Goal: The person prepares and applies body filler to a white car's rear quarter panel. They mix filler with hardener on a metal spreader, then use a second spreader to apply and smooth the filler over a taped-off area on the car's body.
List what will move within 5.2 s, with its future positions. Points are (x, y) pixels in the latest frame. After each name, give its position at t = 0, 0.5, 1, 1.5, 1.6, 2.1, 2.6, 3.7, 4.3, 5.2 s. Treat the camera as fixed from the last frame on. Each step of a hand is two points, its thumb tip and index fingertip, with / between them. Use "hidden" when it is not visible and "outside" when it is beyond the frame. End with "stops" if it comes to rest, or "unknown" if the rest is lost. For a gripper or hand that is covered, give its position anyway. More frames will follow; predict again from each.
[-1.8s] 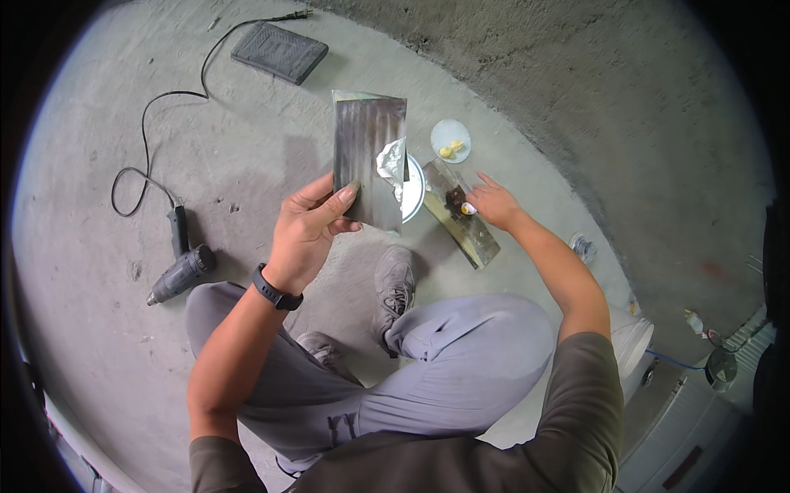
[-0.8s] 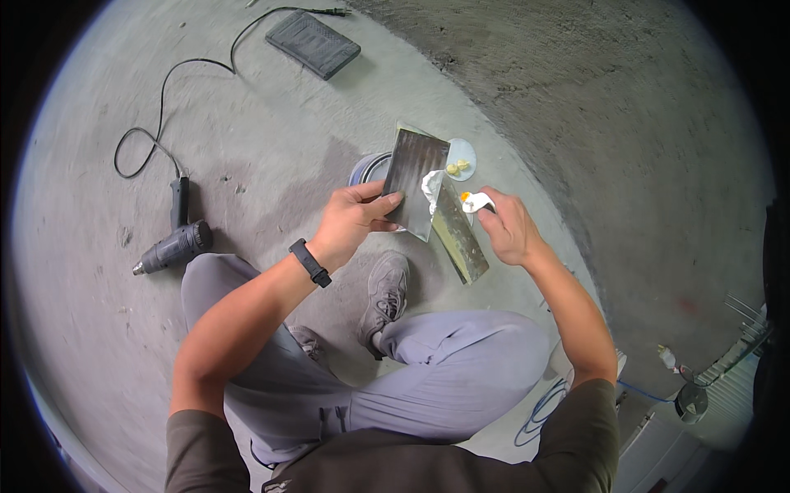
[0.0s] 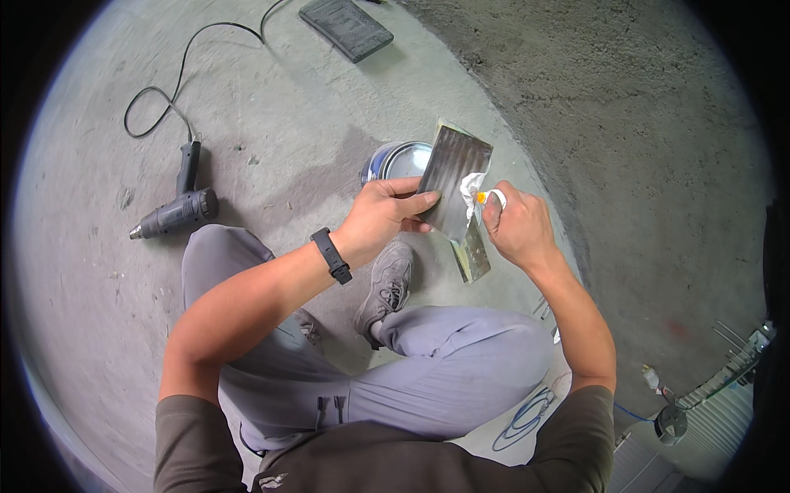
steel mixing spreader with filler: (454, 181) (455, 181) (440, 162) (450, 177) (451, 177) (454, 177) (456, 181) (443, 180) (704, 359) hidden
small grey-green applicator spreader: hidden hidden hidden hidden hidden hidden hidden (447, 111) (724, 228) hidden
white hardener tube with orange nozzle: (494, 198) (500, 199) (517, 202) (496, 203) (494, 204) (495, 201) (494, 203) (473, 255) (473, 255) hidden
left hand: (434, 194)/(442, 196) (432, 193)/(440, 196) (421, 174)/(428, 176) (428, 188)/(437, 191) (429, 187)/(439, 192) (432, 186)/(441, 193) (433, 187)/(444, 190) (395, 188)/(416, 178) outside/(671, 385) unknown
right hand: (483, 201)/(496, 196) (488, 197)/(498, 193) (523, 191)/(498, 201) (499, 191)/(506, 213) (495, 193)/(507, 214) (489, 192)/(507, 212) (489, 196)/(506, 212) (476, 192)/(468, 185) (735, 190)/(708, 148) unknown

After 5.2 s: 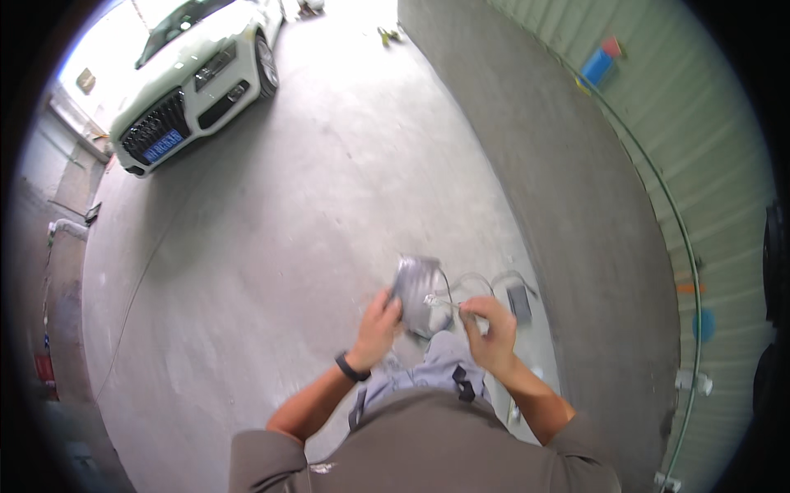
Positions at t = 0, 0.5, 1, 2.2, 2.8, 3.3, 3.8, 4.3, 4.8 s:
steel mixing spreader with filler: (417, 296) (316, 198) (352, 88) outside outside outside outside outside outside
small grey-green applicator spreader: (449, 299) (371, 188) (376, 89) outside outside outside outside outside outside
left hand: (398, 300)/(406, 292) (307, 211)/(312, 198) (346, 89)/(351, 88) outside outside outside outside outside outside
right hand: (466, 314)/(463, 302) (377, 194)/(369, 182) (379, 88)/(373, 85) (367, 0)/outside outside outside outside outside outside

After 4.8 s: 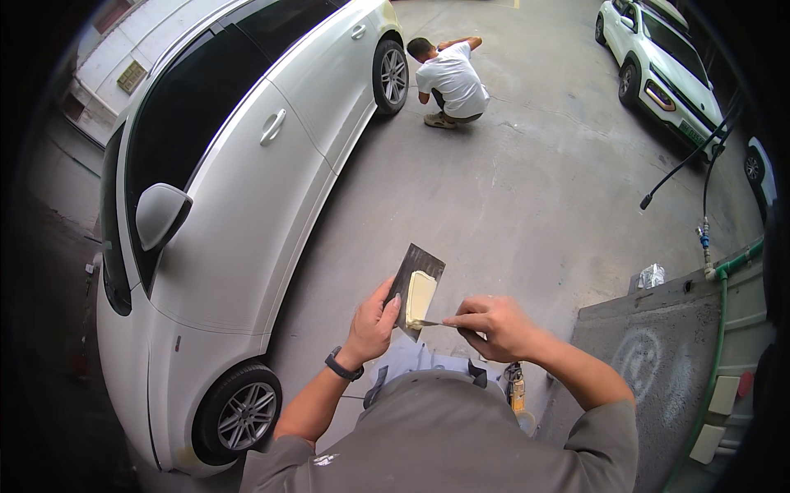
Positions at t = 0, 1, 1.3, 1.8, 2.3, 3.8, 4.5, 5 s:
steel mixing spreader with filler: (416, 290) (508, 105) (509, 78) (535, 60) (528, 44) (540, 45) (525, 35) (529, 32)
small grey-green applicator spreader: (433, 324) (515, 118) (522, 91) (556, 66) (549, 64) (555, 54) (538, 35) (542, 32)
left hand: (399, 295)/(408, 273) (500, 101)/(504, 100) (503, 74)/(503, 74) (524, 55)/(532, 60) (518, 40)/(526, 43) (536, 45)/(534, 44) (518, 35)/(517, 34) (522, 31)/(522, 31)
right hand: (462, 329)/(444, 323) (531, 127)/(522, 113) (538, 97)/(529, 88) (559, 74)/(552, 65) (552, 59)/(557, 61) (559, 57)/(553, 51) (541, 39)/(534, 33) (545, 37)/(539, 31)

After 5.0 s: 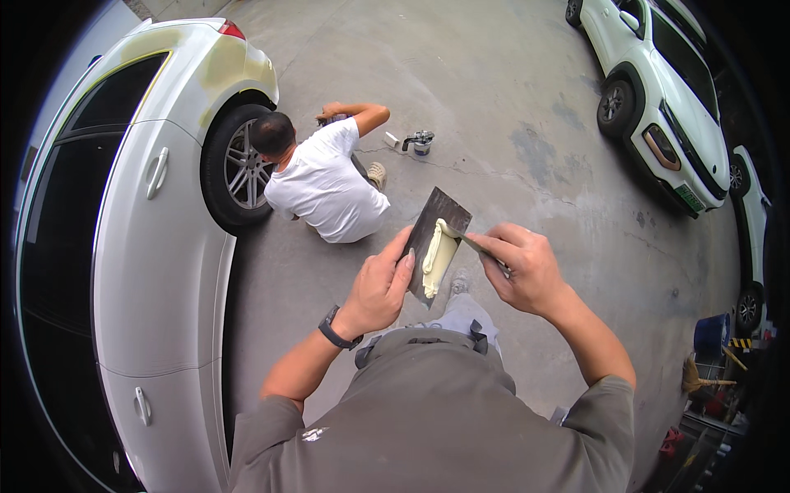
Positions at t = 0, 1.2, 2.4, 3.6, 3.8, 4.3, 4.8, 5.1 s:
steel mixing spreader with filler: (434, 245) (517, 26) outside outside outside (263, 2) (242, 10) (231, 8)
small grey-green applicator spreader: (479, 249) (532, 34) outside outside outside (271, 6) (247, 1) (228, 6)
left hand: (410, 259)/(415, 229) (507, 23)/(508, 22) outside outside outside outside/(261, 6) (250, 7)/(241, 15) (238, 3)/(230, 14)
right hand: (483, 271)/(469, 255) (545, 40)/(533, 27) outside outside outside (268, 5)/(258, 12) outside (232, 5)/(232, 3)

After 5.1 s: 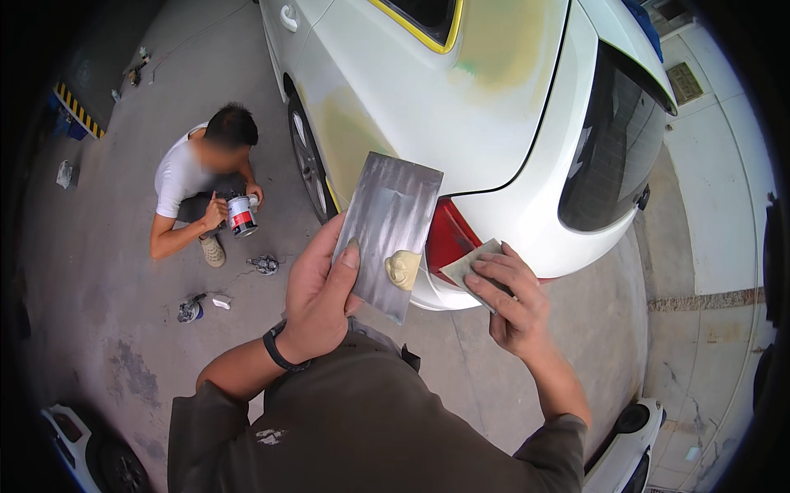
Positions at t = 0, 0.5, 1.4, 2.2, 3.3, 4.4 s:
steel mixing spreader with filler: (388, 234) (386, 81) (385, 43) stops
small grey-green applicator spreader: (476, 271) (516, 149) (493, 55) (501, 59) (504, 60) (551, 58)
left hand: (352, 248)/(359, 208) (366, 89)/(374, 79) (366, 42)/(378, 51) (370, 46)/(381, 54) stops
right hand: (487, 292)/(460, 279) (524, 177)/(497, 143) (505, 72)/(476, 66) (507, 82)/(483, 73) (512, 85)/(489, 75) (545, 92)/(521, 72)

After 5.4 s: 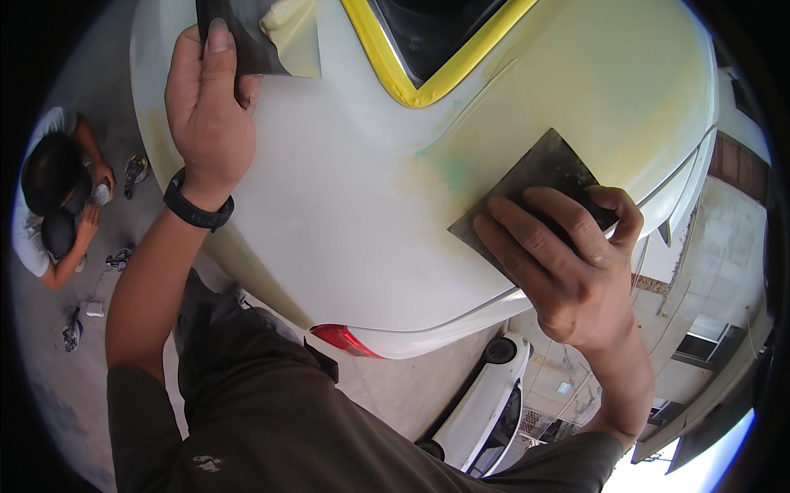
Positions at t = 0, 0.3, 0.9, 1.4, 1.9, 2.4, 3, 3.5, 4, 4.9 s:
steel mixing spreader with filler: (260, 30) (253, 14) (264, 23) (247, 14) (260, 19) (248, 19) (253, 7) (247, 10) (248, 5) (234, 3)
small grey-green applicator spreader: (533, 206) (562, 256) (550, 101) (581, 224) (556, 127) (567, 200) (604, 124) (590, 125) (644, 186) (618, 226)
left hand: (217, 36)/(245, 43) (211, 38)/(239, 40) (221, 34)/(244, 46) (208, 41)/(232, 43) (218, 37)/(244, 39) (208, 40)/(234, 40) (214, 41)/(237, 48) (208, 42)/(233, 48) (207, 44)/(232, 51) (199, 50)/(218, 57)
right hand: (519, 256)/(501, 222) (543, 297)/(529, 267) (535, 156)/(501, 120) (561, 271)/(543, 246) (538, 185)/(509, 148) (546, 252)/(525, 225) (592, 180)/(565, 143) (584, 179)/(556, 151) (612, 227)/(600, 195) (595, 269)/(585, 244)

